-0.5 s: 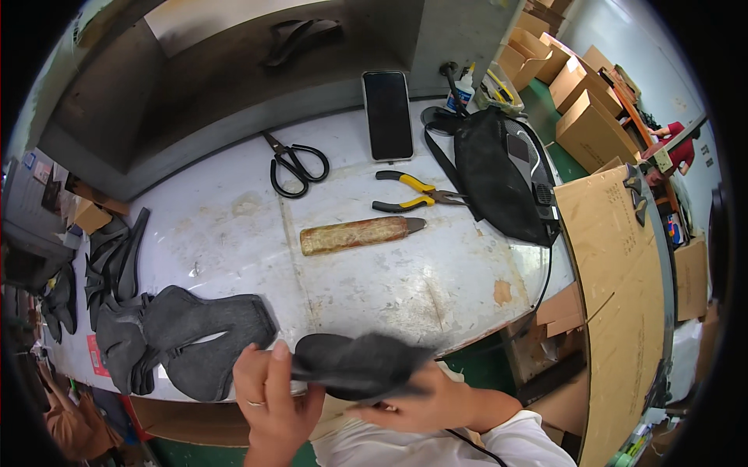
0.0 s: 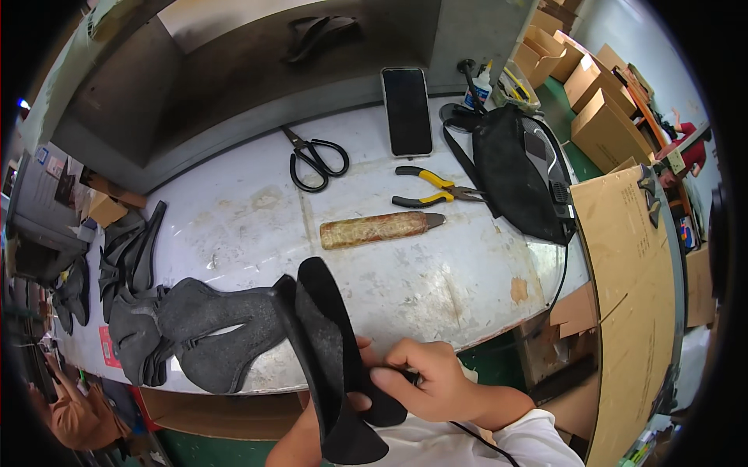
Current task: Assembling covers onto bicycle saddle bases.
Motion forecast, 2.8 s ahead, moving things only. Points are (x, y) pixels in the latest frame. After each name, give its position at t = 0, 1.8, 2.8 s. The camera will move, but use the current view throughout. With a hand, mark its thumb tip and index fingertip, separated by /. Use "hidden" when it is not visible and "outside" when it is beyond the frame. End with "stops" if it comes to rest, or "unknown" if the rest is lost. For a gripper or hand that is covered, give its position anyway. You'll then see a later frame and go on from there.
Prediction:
black split bicycle saddle with cover: (333, 368) (357, 381) (310, 401)
left hand: (370, 404)/(357, 341) (373, 451)/(385, 426) (242, 381)/(337, 336)
right hand: (381, 379)/(382, 364) (368, 392)/(363, 402) (356, 392)/(364, 400)

